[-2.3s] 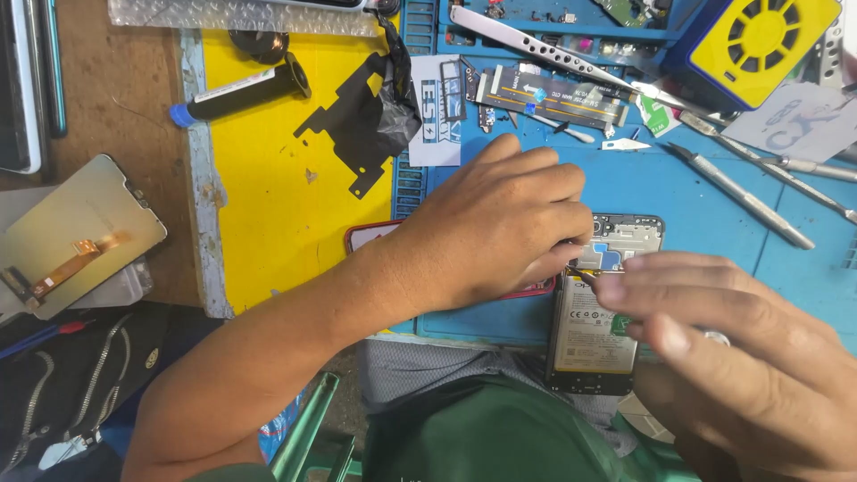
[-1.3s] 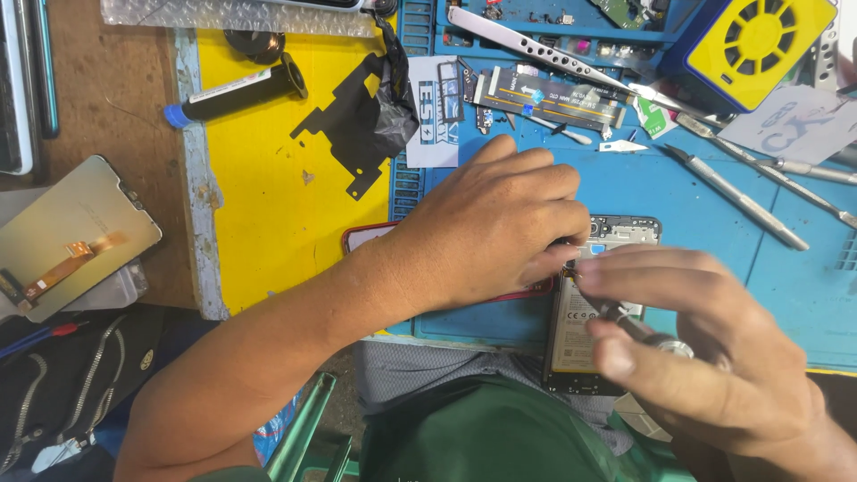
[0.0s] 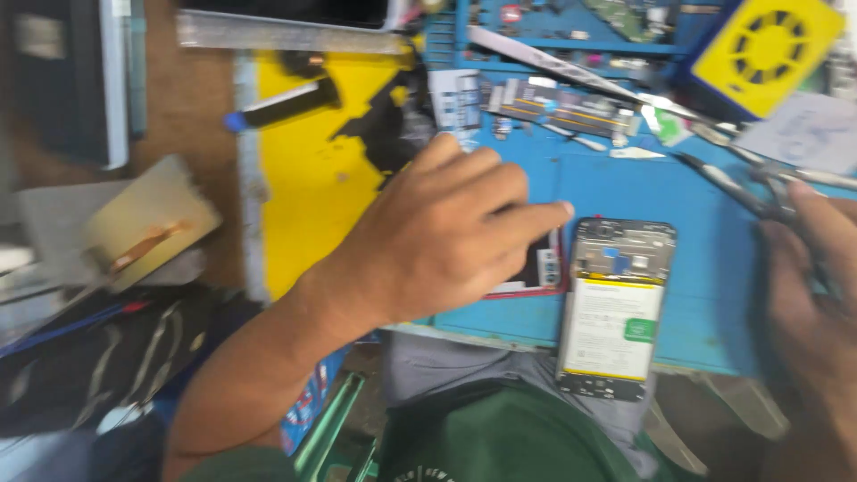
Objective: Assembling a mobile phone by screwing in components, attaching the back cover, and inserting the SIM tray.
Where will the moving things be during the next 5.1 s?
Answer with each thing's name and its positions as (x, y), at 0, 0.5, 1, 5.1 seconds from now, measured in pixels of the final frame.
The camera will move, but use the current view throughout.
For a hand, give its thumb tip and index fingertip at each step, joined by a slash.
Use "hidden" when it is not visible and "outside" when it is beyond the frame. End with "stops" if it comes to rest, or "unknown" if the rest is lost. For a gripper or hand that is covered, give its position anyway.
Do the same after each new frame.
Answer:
silver precision screwdriver: (790, 217) (781, 219) (772, 222) hidden
left hand: (530, 217)/(558, 208) (386, 296)/(373, 266) (350, 275)/(341, 246) (362, 247)/(358, 249)

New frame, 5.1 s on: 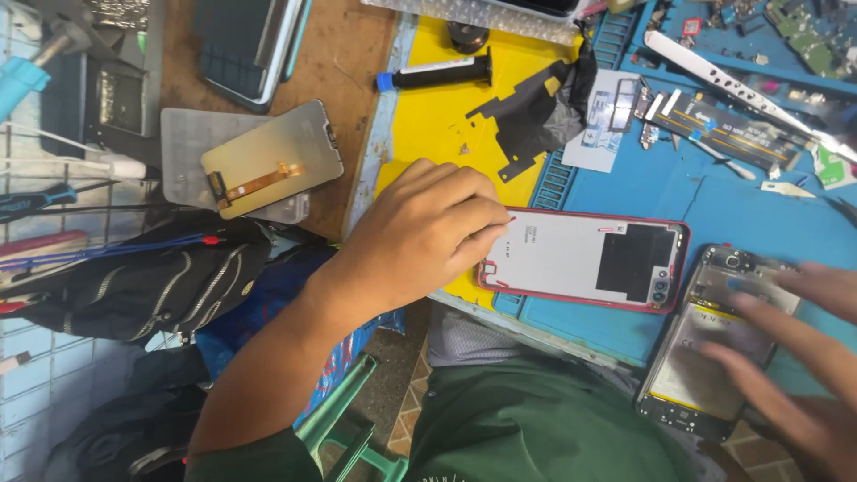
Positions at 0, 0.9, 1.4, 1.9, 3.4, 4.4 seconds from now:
red phone back cover: (584, 260) (576, 262) (585, 261) (587, 262) (599, 266) (676, 263)
left hand: (504, 224)/(500, 225) (531, 195)/(513, 221) (540, 198)/(523, 237) (570, 201)/(545, 240) (534, 239)/(540, 236) (574, 284)/(601, 277)
right hand: (730, 364)/(746, 296) (638, 337)/(656, 258) (635, 339)/(652, 257) (633, 338)/(650, 256) (680, 313)/(674, 261) (735, 300)/(728, 263)

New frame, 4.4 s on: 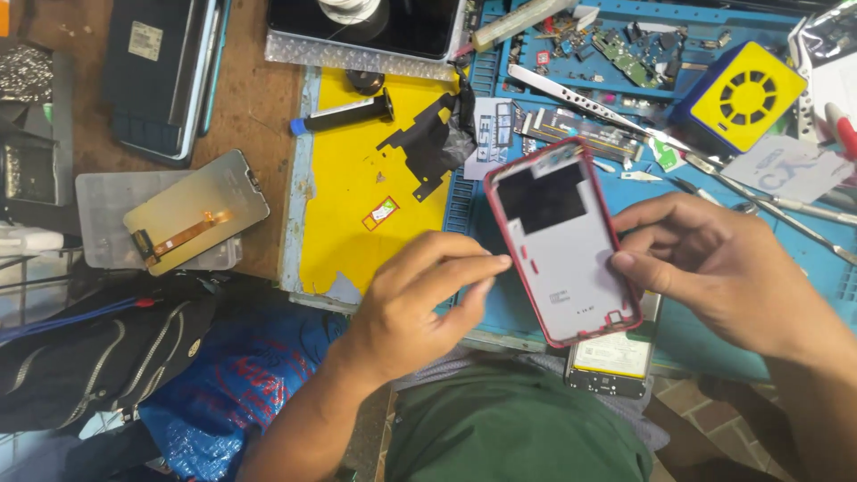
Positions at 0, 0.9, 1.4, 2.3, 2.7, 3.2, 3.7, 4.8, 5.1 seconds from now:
red phone back cover: (562, 242) (551, 273) (560, 279) (567, 272) (561, 275) stops
left hand: (483, 273)/(501, 262) (478, 293)/(481, 298) (617, 274)/(593, 292) (526, 216)/(524, 224) (531, 215)/(513, 229) (527, 222)/(509, 230) (501, 208)/(498, 236) (500, 246)/(499, 255) (507, 253)/(487, 290)
right hand: (620, 267)/(611, 238) (640, 233)/(634, 220) (630, 364)/(679, 254) (628, 340)/(698, 232) (633, 352)/(693, 222) (631, 352)/(689, 226) (622, 345)/(678, 230) (615, 335)/(673, 236) (612, 335)/(672, 238)

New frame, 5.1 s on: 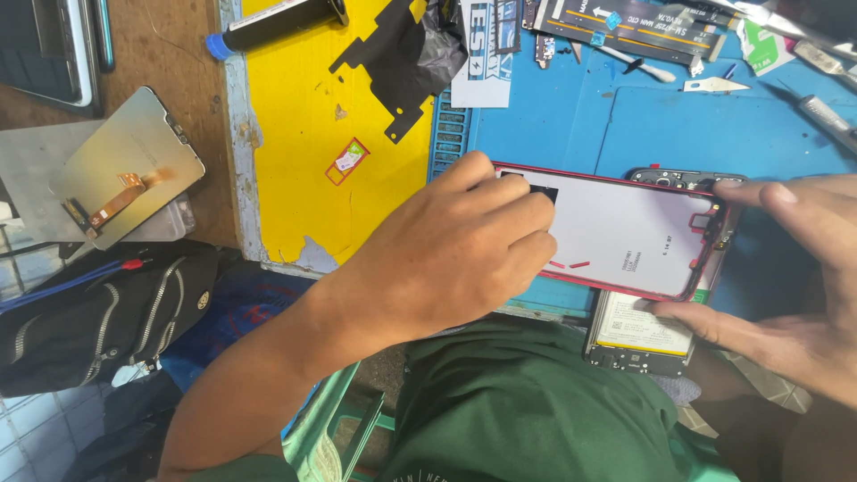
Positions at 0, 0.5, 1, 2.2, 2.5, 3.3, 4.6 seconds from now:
left hand: (527, 212)/(499, 264) (550, 224)/(514, 277) (533, 234)/(526, 259) (565, 248)/(565, 273) (532, 156)/(522, 175) (562, 159)/(524, 176) (532, 160)/(547, 157)
right hand: (665, 307)/(786, 184) (661, 308)/(782, 183) (665, 313)/(778, 188) (663, 311)/(793, 191) (676, 326)/(811, 183) (676, 329)/(806, 179) (680, 332)/(803, 183)

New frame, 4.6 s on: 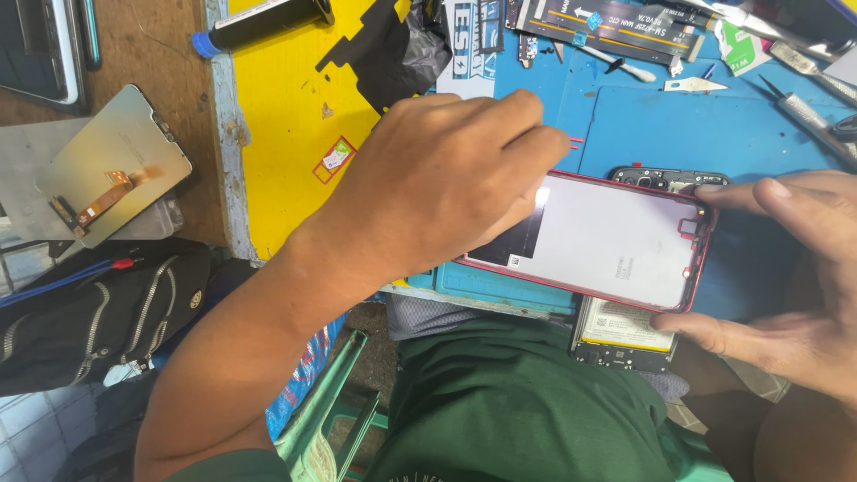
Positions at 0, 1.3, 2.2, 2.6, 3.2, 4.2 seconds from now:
red phone back cover: (585, 237) (431, 238) (439, 234) (444, 231) (447, 230) (469, 217)
left hand: (517, 162)/(530, 159) (354, 227)/(376, 183) (371, 235)/(395, 188) (375, 229)/(399, 185) (385, 241)/(404, 184) (409, 224)/(425, 163)
right hand: (663, 329)/(775, 184) (609, 177)/(602, 154) (562, 138)/(570, 142) (618, 137)/(605, 126) (593, 127)/(598, 130) (517, 267)/(500, 266)

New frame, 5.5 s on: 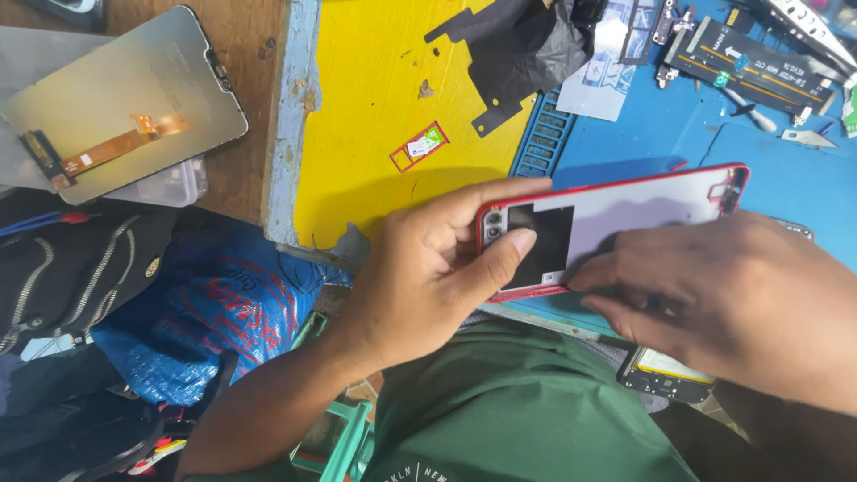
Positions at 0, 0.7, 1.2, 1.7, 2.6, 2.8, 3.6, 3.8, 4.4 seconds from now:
red phone back cover: (609, 230) (626, 222) (633, 232) (645, 238) (638, 234) (536, 219) (510, 158) (551, 163) (631, 187)
left hand: (525, 243)/(545, 188) (525, 248)/(543, 196) (518, 261)/(545, 204) (522, 256)/(551, 206) (518, 266)/(547, 230) (447, 251)/(437, 212) (428, 210)/(423, 164) (468, 212)/(471, 160) (555, 221)/(552, 175)
right hand: (587, 303)/(571, 290) (592, 297)/(579, 273) (593, 288)/(576, 275) (586, 313)/(579, 283) outside (762, 237)/(769, 196) (702, 168)/(723, 157) (747, 183)/(754, 170) outside

